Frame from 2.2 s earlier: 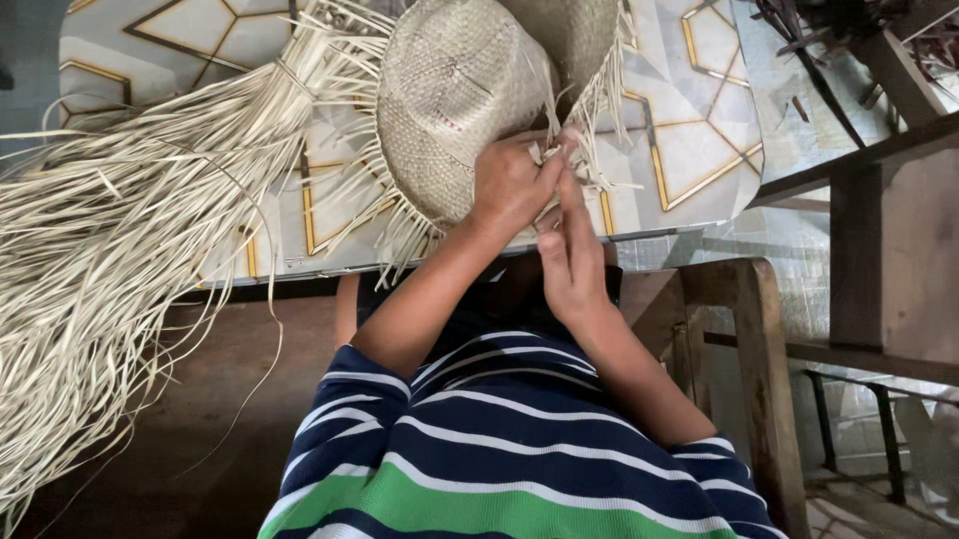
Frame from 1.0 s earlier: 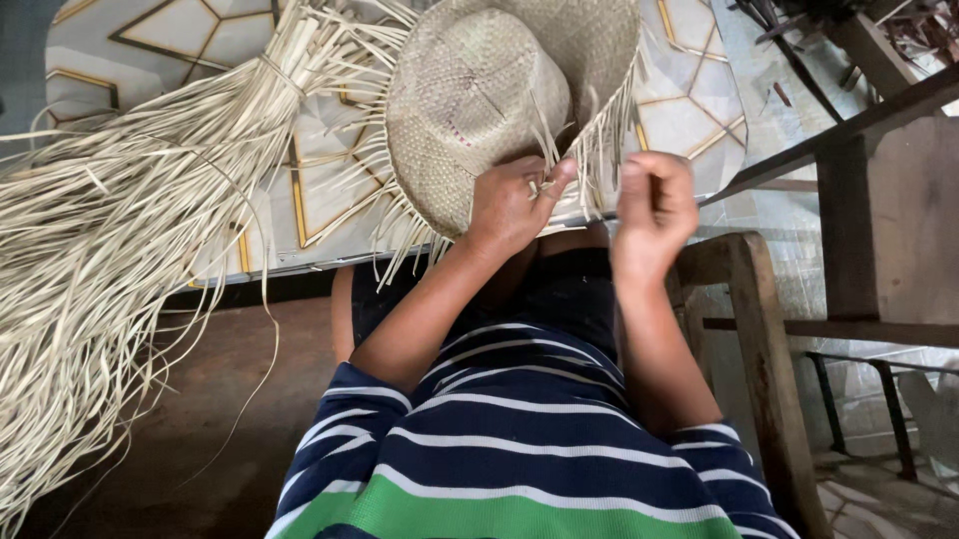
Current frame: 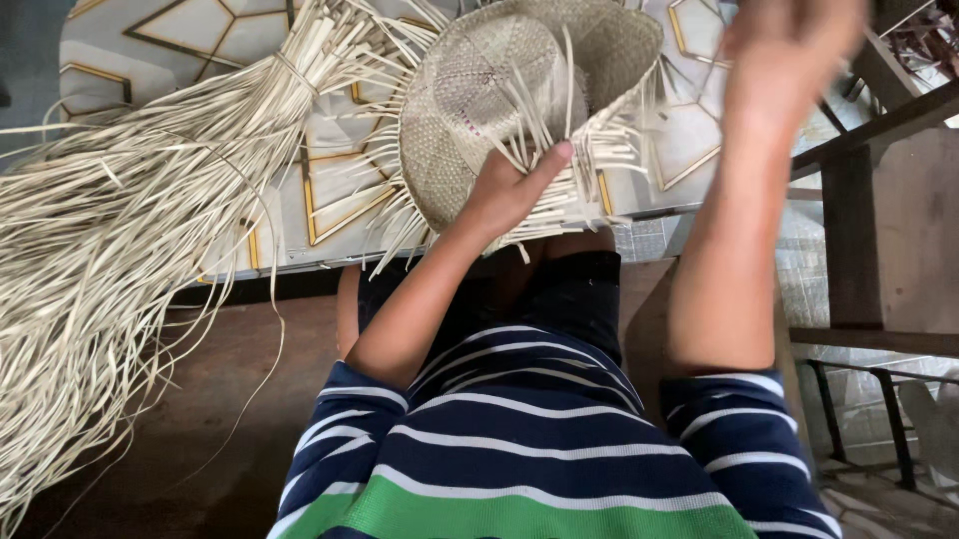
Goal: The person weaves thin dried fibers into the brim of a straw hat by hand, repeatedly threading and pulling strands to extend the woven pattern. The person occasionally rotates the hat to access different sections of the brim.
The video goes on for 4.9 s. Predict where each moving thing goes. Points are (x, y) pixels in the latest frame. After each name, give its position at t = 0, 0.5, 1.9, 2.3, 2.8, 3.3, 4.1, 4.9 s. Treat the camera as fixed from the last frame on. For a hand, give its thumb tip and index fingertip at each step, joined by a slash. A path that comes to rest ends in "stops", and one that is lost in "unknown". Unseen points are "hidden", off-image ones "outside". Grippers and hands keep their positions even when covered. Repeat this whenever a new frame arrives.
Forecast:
woven straw hat: (517, 102) (515, 100) (507, 112) (499, 111) (458, 88) (453, 65) (471, 62) (474, 67)
left hand: (566, 147)/(564, 131) (583, 144)/(578, 164) (589, 127)/(588, 146) (572, 127)/(572, 157) (538, 83)/(546, 115) (532, 72)/(552, 110) (552, 70)/(566, 93) (558, 79)/(568, 94)
right hand: outside (578, 186)/(600, 181) (610, 168)/(601, 181) (598, 173)/(603, 175) (557, 135)/(563, 146) (572, 110)/(574, 122) (589, 104)/(585, 121) (577, 121)/(587, 120)

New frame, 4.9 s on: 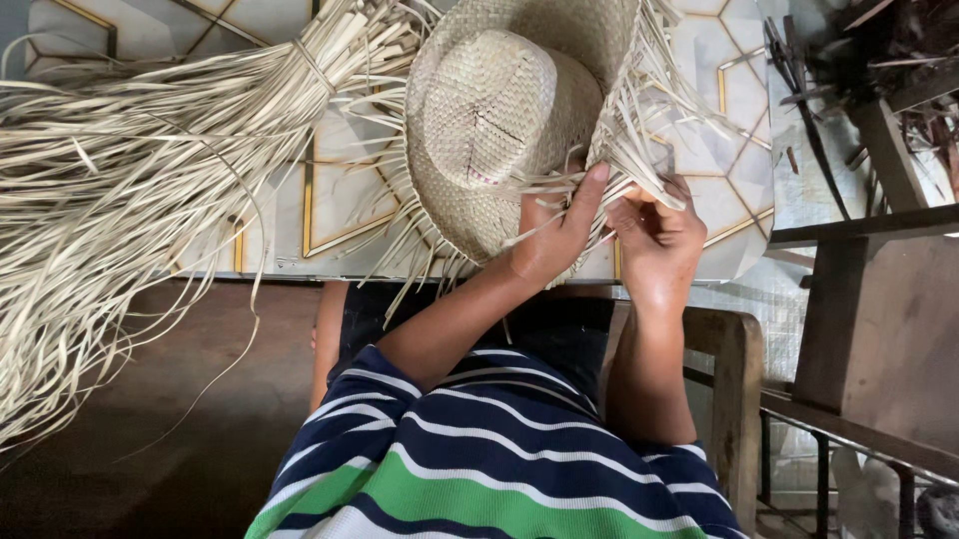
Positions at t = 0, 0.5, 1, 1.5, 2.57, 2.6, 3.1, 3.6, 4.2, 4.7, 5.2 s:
woven straw hat: (518, 123) (510, 126) (510, 129) (510, 132) (513, 128) (511, 129) (514, 135) (520, 134) (520, 148) (497, 140) (500, 147)
left hand: (608, 167)/(614, 180) (595, 168)/(604, 165) (607, 170)/(615, 183) (595, 173)/(600, 166) (613, 179)/(615, 198) (614, 180)/(614, 198) (604, 191)/(603, 192) (603, 189)/(601, 191) (588, 226)/(571, 232) (568, 214)/(560, 197) (577, 162)/(545, 219)
right hand: (612, 197)/(623, 200) (616, 198)/(621, 207) (607, 196)/(622, 209) (594, 195)/(612, 204) (614, 195)/(615, 199) (616, 196)/(616, 200) (612, 197)/(637, 189) (602, 194)/(626, 195) (671, 174)/(671, 188) (581, 201)/(593, 177) (581, 274)/(573, 279)

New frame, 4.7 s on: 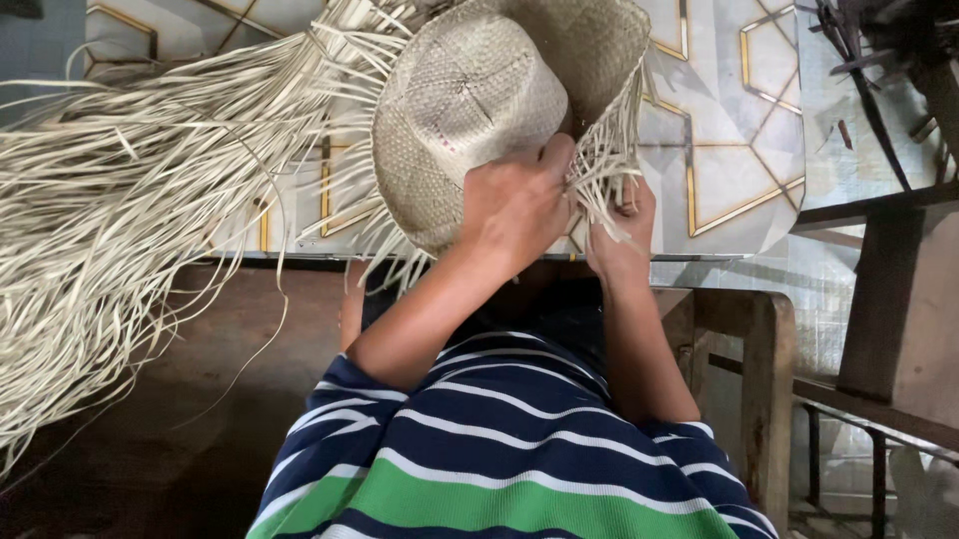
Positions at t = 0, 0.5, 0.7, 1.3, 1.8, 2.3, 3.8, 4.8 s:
left hand: (568, 183)/(558, 165) (566, 124)/(538, 185) (559, 131)/(553, 171) (598, 152)/(577, 175) (584, 150)/(575, 176) (601, 161)/(594, 161) (575, 159)/(578, 175) (605, 175)/(600, 185)
right hand: (591, 175)/(602, 150) (575, 239)/(567, 244) (590, 207)/(580, 194) (596, 197)/(600, 201) (589, 202)/(603, 188) (599, 168)/(605, 186) (595, 198)/(594, 178) (603, 183)/(617, 184)

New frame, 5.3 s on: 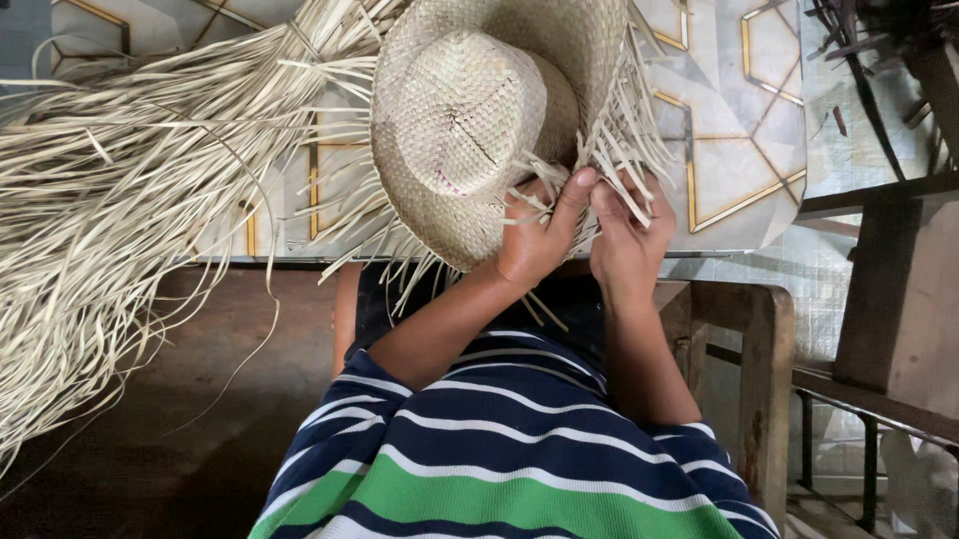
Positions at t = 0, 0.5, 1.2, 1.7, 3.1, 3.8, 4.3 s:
woven straw hat: (491, 120) (492, 120) (477, 119) (445, 113) (478, 130) (475, 142) (475, 149)
left hand: (600, 164)/(596, 178) (592, 165)/(594, 176) (587, 185)/(566, 189) (554, 178)/(541, 171) (581, 178)/(567, 192) (597, 186)/(576, 199) (579, 195)/(565, 205)
right hand: (596, 183)/(613, 178) (587, 187)/(607, 179) (593, 176)/(601, 153) (535, 211)/(541, 212) (583, 201)/(589, 214) (589, 209)/(589, 221) (571, 226)/(591, 220)

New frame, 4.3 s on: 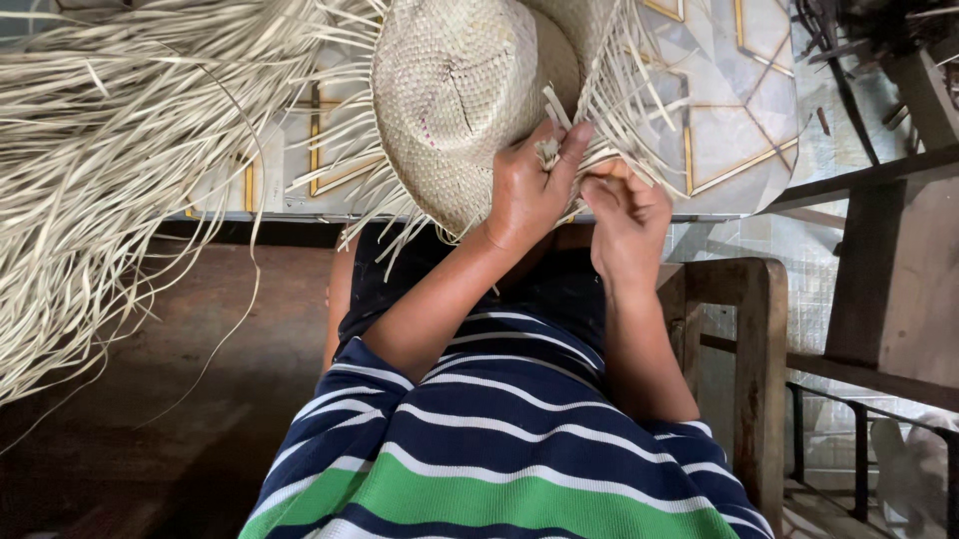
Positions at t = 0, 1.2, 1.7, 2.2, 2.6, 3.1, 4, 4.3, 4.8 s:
left hand: (586, 130)/(571, 144) (587, 132)/(575, 154) (598, 147)/(583, 164) (604, 152)/(590, 166) (599, 149)/(585, 163) (605, 163)/(583, 170) (572, 121)/(549, 118) (570, 124)/(548, 113) (581, 130)/(561, 111)
right hand: (575, 176)/(595, 168) (595, 175)/(604, 164) (596, 171)/(600, 168) (605, 159)/(618, 150) (598, 172)/(616, 166) (609, 172)/(641, 166) (568, 194)/(577, 198) (565, 191)/(570, 198) (574, 168)/(582, 162)

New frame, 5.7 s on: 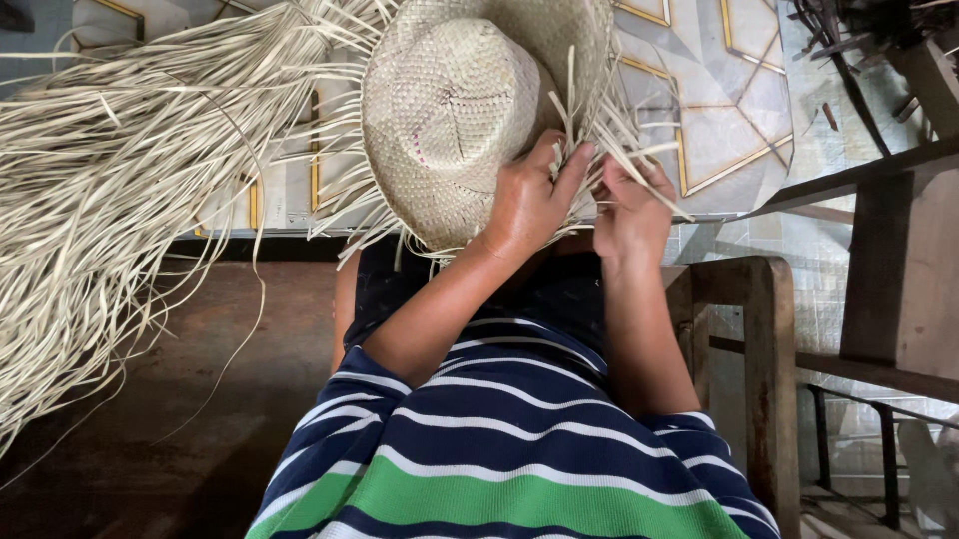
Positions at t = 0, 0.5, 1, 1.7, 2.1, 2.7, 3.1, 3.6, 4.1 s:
woven straw hat: (479, 108) (466, 104) (471, 110) (478, 112) (473, 109) (475, 113) (483, 115) (486, 114) (459, 110)
left hand: (589, 151)/(569, 153) (574, 139)/(554, 154) (575, 154)/(556, 167) (571, 158)/(553, 175) (567, 150)/(552, 167) (576, 163)/(561, 178) (583, 167)/(568, 182) (584, 168)/(567, 177) (554, 148)/(547, 161)
right hand: (605, 152)/(621, 161) (599, 196)/(590, 172) (578, 193)/(585, 180) (691, 161)/(696, 166) (584, 201)/(580, 174) (584, 188)/(582, 188) (572, 175)/(592, 157) (626, 163)/(617, 162) (585, 211)/(577, 168)

